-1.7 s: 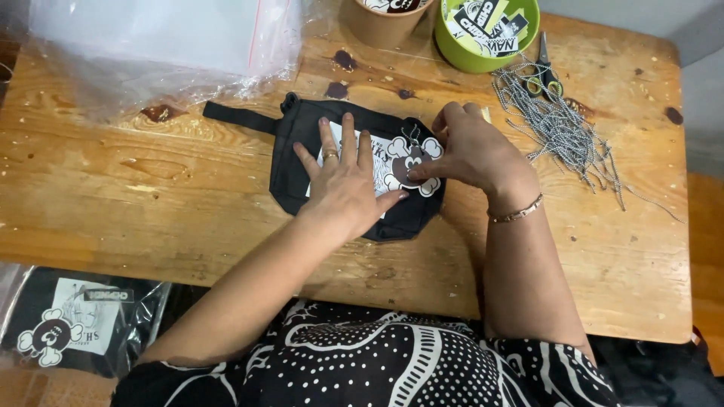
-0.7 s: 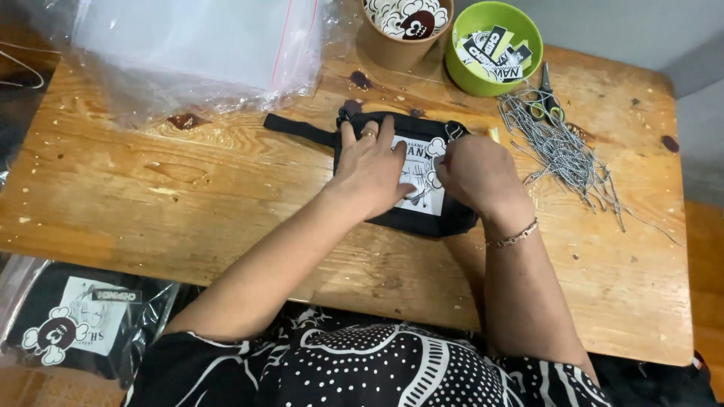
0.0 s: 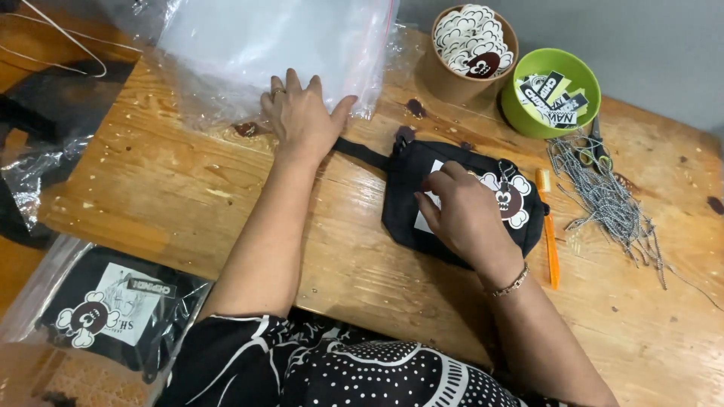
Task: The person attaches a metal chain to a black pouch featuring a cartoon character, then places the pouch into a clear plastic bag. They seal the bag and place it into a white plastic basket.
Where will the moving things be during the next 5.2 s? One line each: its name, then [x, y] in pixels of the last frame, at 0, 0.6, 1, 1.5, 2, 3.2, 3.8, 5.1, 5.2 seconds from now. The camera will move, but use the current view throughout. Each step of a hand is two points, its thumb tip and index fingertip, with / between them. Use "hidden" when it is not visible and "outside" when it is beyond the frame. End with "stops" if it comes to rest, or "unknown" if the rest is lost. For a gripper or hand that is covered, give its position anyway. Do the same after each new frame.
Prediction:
black pouch with cartoon print and skull tag: [462, 203] [461, 207] [467, 210] [467, 210] [467, 210] [460, 209] [455, 234] [469, 245] [471, 248]
clear plastic zip bag: hidden [284, 55] [317, 74] [326, 154] [344, 174] [338, 162] [338, 155] [345, 166] [346, 166]
left hand: [354, 95]/[316, 85] [338, 105]/[329, 106] [371, 138]/[372, 137] [424, 210]/[405, 178] [428, 222]/[413, 193] [369, 174]/[380, 167] [358, 147]/[347, 121] [412, 191]/[424, 176] [424, 195]/[427, 187]
right hand: [419, 196]/[427, 191] [401, 187]/[404, 183] [409, 112]/[397, 136] [414, 164]/[416, 180] [423, 192]/[423, 199] [456, 192]/[477, 153] [462, 198]/[475, 179] [491, 210]/[500, 208] [487, 211]/[496, 208]

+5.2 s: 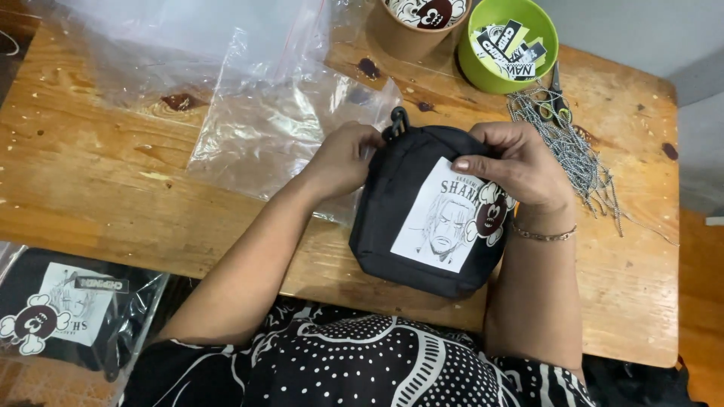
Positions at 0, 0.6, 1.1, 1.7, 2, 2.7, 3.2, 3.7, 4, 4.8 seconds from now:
black pouch with cartoon print and skull tag: [432, 210] [393, 213] [414, 191] [426, 184] [396, 187] [402, 187] [395, 202] [400, 186] [404, 182] [409, 176]
clear plastic zip bag: [290, 131] [279, 150] [275, 145] [260, 121] [267, 130] [276, 132] [261, 144] stops
left hand: [384, 159]/[387, 150] [388, 145]/[390, 154] [368, 135]/[355, 141] [360, 162]/[369, 158] [378, 138]/[378, 138] [328, 72]/[371, 120] [389, 128]/[368, 151] [361, 123]/[344, 143] [358, 119]/[343, 141] [365, 116]/[336, 147]
right hand: [444, 170]/[453, 166] [388, 173]/[388, 161] [429, 155]/[430, 155] [448, 147]/[453, 145] [420, 146]/[429, 154] [423, 146]/[431, 159] [396, 148]/[414, 169] [445, 158]/[448, 153] [456, 194]/[477, 158] [518, 93]/[523, 100]

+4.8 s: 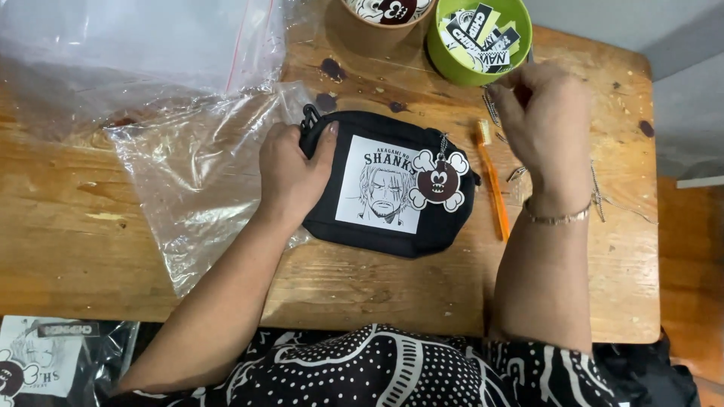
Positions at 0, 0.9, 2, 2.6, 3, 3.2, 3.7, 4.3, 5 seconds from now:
black CHIPINDA logo sticker: hidden hidden hidden [492, 2] [491, 60] [443, 160] [390, 234] stops
left hand: [333, 126]/[306, 162] [474, 72]/[467, 66] [463, 21]/outside outside [452, 40]/[417, 64] [399, 155]/[408, 137] [357, 229]/[364, 223] [354, 229]/[361, 223] [372, 256]/[372, 220]
right hand: [494, 90]/[499, 97] [480, 51]/[466, 45] [481, 24]/[482, 29] [500, 30]/outside [496, 58]/[494, 59] [466, 155]/[458, 145] [415, 231]/[410, 221] [427, 229]/[414, 216] [420, 229]/[413, 218]

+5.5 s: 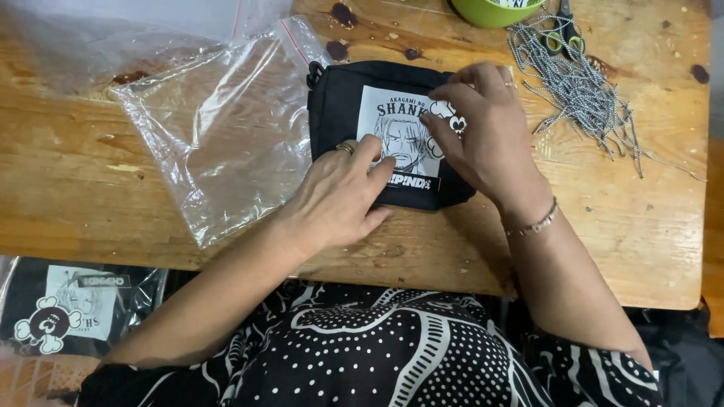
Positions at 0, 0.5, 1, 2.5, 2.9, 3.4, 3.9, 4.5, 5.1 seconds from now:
black pouch with cartoon print and skull tag: [398, 136] [412, 144] [438, 150] [464, 138] [451, 147] [453, 142] [474, 131] [462, 145] [459, 156]
clear plastic zip bag: [226, 129] [226, 129] [267, 123] [258, 128] [260, 137] [266, 133] [261, 122] [271, 126] [259, 124]
black CHIPINDA logo sticker: [405, 181] [456, 194] stops
left hand: [390, 213]/[387, 159] [410, 203]/[379, 149] [332, 145]/[317, 142] [335, 115]/[327, 89] [342, 132]/[351, 103] [375, 116]/[370, 119] [353, 140]/[378, 111] [385, 156]/[362, 67] [370, 137]/[373, 101]
right hand: [425, 117]/[433, 95] [398, 85]/[408, 63] [435, 93]/[448, 82] [483, 80]/[495, 90] [460, 89]/[465, 75] [428, 99]/[458, 79] [464, 83]/[478, 70] [438, 106]/[454, 79] [425, 114]/[444, 85]

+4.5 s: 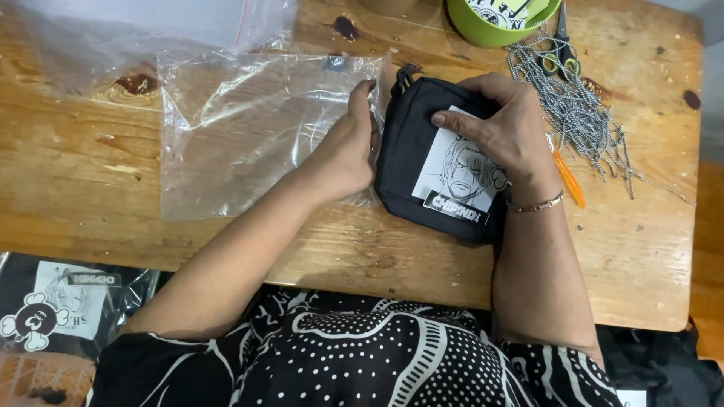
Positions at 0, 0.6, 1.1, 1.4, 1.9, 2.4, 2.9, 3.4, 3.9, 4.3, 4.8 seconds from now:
black pouch with cartoon print and skull tag: [458, 159] [454, 170] [448, 175] [449, 173] [441, 177] [450, 163] [449, 161] [448, 154] [442, 148] [440, 149] [444, 141]
clear plastic zip bag: [269, 133] [257, 130] [280, 137] [261, 138] [280, 143] [310, 120] [313, 104] [315, 108] [316, 110] [319, 109] [324, 100]
black CHIPINDA logo sticker: [457, 209] [457, 209] [457, 209] [457, 209] [457, 209] [457, 209] [457, 209] [457, 209] [457, 209] [457, 209] [418, 175]
left hand: [381, 167]/[362, 79] [367, 147]/[372, 112] [388, 167]/[400, 126] [372, 165]/[372, 104] [394, 178]/[406, 119] [364, 162]/[376, 159] [340, 176]/[335, 169] [370, 194]/[365, 181] [404, 206]/[394, 203] [380, 211]/[353, 192] [378, 176]/[358, 164]
right hand: [436, 120]/[452, 95] [423, 127]/[443, 100] [408, 136]/[426, 104] [413, 132]/[428, 86] [412, 130]/[407, 80] [437, 110]/[433, 85] [445, 104]/[437, 83] [446, 95]/[439, 75] [437, 88]/[436, 75] [442, 90]/[446, 69] [427, 191]/[423, 181]

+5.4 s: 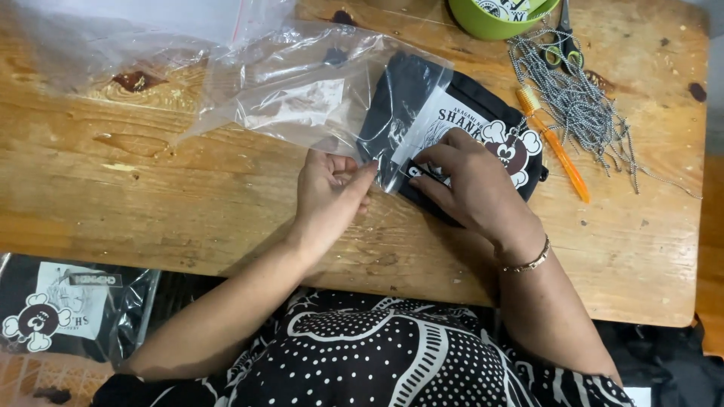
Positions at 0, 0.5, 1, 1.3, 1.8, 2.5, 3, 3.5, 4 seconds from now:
black pouch with cartoon print and skull tag: [448, 140] [449, 140] [435, 149] [425, 146] [420, 132] [388, 151] [407, 176] [377, 211] [392, 214]
clear plastic zip bag: [319, 97] [319, 96] [313, 92] [315, 90] [315, 76] [316, 73] [362, 68] [363, 109] [394, 139]
black CHIPINDA logo sticker: [420, 174] [421, 188] [421, 188] [421, 188] [421, 188] [353, 175] [361, 185] [332, 220] [346, 215]
left hand: [376, 165]/[352, 163] [372, 159]/[360, 145] [370, 143]/[352, 149] [376, 130]/[367, 123] [371, 138]/[370, 133] [354, 154]/[329, 131] [367, 165]/[355, 131] [343, 155]/[337, 147] [355, 201]/[361, 205]
right hand: [418, 180]/[417, 160] [486, 124]/[510, 99] [471, 127]/[494, 112] [466, 116]/[486, 109] [467, 104]/[479, 109] [451, 157]/[467, 169] [457, 109]/[456, 92] [420, 187]/[433, 128] [436, 241]/[441, 190]

